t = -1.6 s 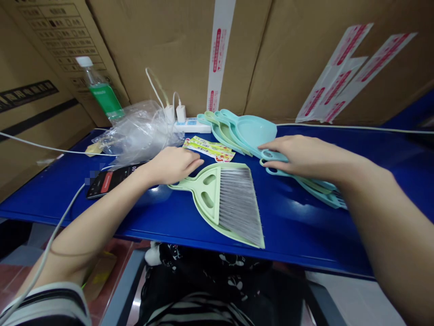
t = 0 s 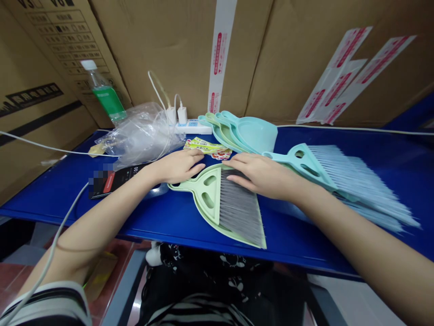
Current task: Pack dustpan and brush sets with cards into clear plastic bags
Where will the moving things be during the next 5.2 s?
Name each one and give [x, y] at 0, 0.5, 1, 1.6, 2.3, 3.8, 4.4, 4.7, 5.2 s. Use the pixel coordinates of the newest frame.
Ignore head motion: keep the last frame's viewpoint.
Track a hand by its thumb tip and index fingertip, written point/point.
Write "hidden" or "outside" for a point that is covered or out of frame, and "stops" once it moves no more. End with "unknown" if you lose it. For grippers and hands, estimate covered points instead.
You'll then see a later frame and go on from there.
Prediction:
yellow printed product card: [209, 148] [215, 149] [233, 176] [235, 196] [237, 197] [240, 197] stops
left hand: [205, 165]/[206, 161] [212, 170]/[224, 164] [202, 179]/[222, 182] [233, 196]/[235, 189] [232, 201]/[237, 192] [233, 204]/[240, 197] [220, 182]/[225, 181] [204, 172]/[200, 174] [208, 177]/[193, 183]
right hand: [226, 175]/[218, 169] [239, 149]/[246, 160] [242, 136]/[237, 149] [312, 177]/[320, 186] [307, 172]/[317, 185] [290, 175]/[296, 188] [255, 153]/[258, 159] [242, 161]/[245, 159] [240, 174]/[235, 172]

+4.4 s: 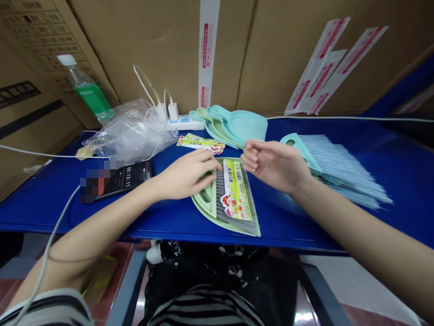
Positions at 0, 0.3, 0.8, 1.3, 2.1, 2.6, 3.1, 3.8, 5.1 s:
green dustpan and brush set: [218, 192] [218, 191] [219, 191] [221, 192] [222, 192] [223, 192] [223, 192] [223, 192] [231, 193]
yellow printed product card: [235, 190] [235, 190] [236, 191] [238, 192] [239, 196] [239, 197] [239, 197] [239, 197] [250, 196]
clear plastic bag: hidden hidden hidden hidden [136, 130] [138, 131] [138, 132] [140, 136] [178, 129]
left hand: [215, 176]/[219, 176] [198, 167]/[194, 170] [203, 173]/[188, 179] [204, 174]/[190, 181] [150, 130]/[145, 127] [156, 138]/[158, 131] [161, 134]/[159, 135] [149, 145]/[149, 138] [181, 150]/[189, 160]
right hand: [247, 145]/[250, 151] [235, 154]/[238, 152] [234, 167]/[229, 166] [232, 175]/[223, 168] [231, 169]/[218, 158] [232, 166]/[219, 162] [233, 165]/[222, 163] [232, 166]/[221, 164] [239, 156]/[240, 163]

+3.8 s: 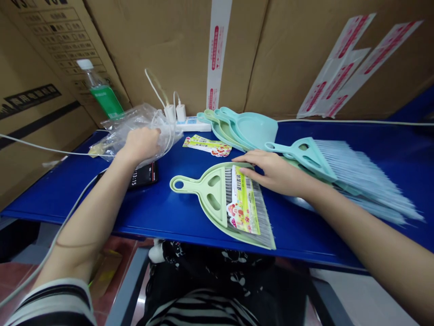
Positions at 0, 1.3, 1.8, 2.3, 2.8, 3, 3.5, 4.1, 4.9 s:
green dustpan and brush set: [227, 196] [236, 197] [269, 191] [270, 185] [272, 188] [269, 192] [247, 186] [239, 190] [247, 187]
yellow printed product card: [244, 201] [256, 201] [297, 195] [293, 188] [299, 193] [296, 194] [265, 191] [259, 195] [267, 191]
clear plastic bag: [148, 136] [184, 130] [182, 153] [189, 170] [187, 165] [187, 163] [186, 171] [191, 177] [200, 185]
left hand: [156, 145]/[156, 138] [187, 151]/[194, 161] [187, 171]/[194, 183] [203, 190]/[209, 189] [200, 177]/[203, 177] [200, 171]/[205, 167] [207, 177]/[211, 177] [211, 175]/[218, 179] [184, 148]/[186, 152]
right hand: [238, 169]/[226, 167] [246, 159]/[246, 166] [266, 150]/[265, 160] [273, 149]/[271, 159] [274, 153]/[281, 164] [273, 154]/[278, 165] [261, 152]/[257, 163] [255, 155]/[250, 165] [260, 154]/[258, 164]

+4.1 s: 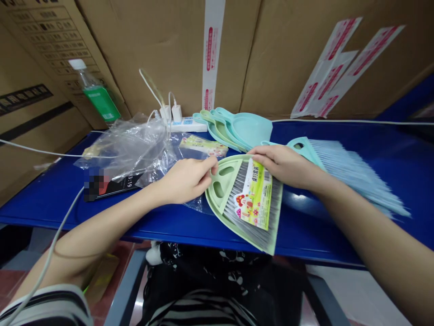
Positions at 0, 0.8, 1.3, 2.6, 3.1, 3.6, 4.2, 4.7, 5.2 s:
green dustpan and brush set: [235, 190] [243, 187] [245, 189] [236, 188] [228, 187] [224, 181] [219, 178] [213, 172] [216, 173]
yellow printed product card: [254, 195] [263, 190] [265, 194] [250, 192] [241, 190] [234, 183] [230, 178] [224, 173] [226, 175]
clear plastic bag: [187, 177] [196, 185] [202, 192] [207, 188] [207, 188] [209, 185] [213, 183] [220, 181] [221, 182]
left hand: [206, 176]/[214, 179] [180, 149]/[182, 153] [178, 166]/[177, 175] [192, 166]/[189, 173] [183, 162]/[180, 172] [179, 160]/[175, 168] [174, 160]/[175, 162] [169, 158]/[170, 159] [170, 156]/[173, 156]
right hand: [250, 155]/[246, 165] [255, 154]/[253, 163] [256, 154]/[257, 159] [251, 156]/[254, 160] [248, 151]/[241, 148] [247, 162]/[245, 137] [245, 159]/[241, 139] [252, 159]/[247, 138] [252, 165]/[244, 139]

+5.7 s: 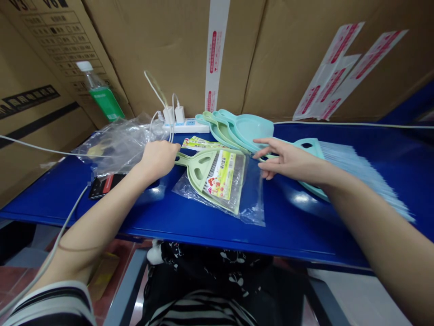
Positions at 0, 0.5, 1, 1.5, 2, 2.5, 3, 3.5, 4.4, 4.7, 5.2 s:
left hand: [167, 154]/[172, 155] [167, 154]/[172, 156] [166, 155]/[172, 157] [183, 154]/[183, 158] [189, 159]/[188, 157] [191, 159]/[191, 151] [191, 159]/[194, 155] [188, 160]/[192, 159] stops
right hand: [253, 163]/[245, 143] [251, 171]/[239, 147] [257, 172]/[238, 152] [255, 162]/[240, 159] [260, 168]/[249, 167] [256, 170]/[244, 168] [252, 169]/[245, 170] stops

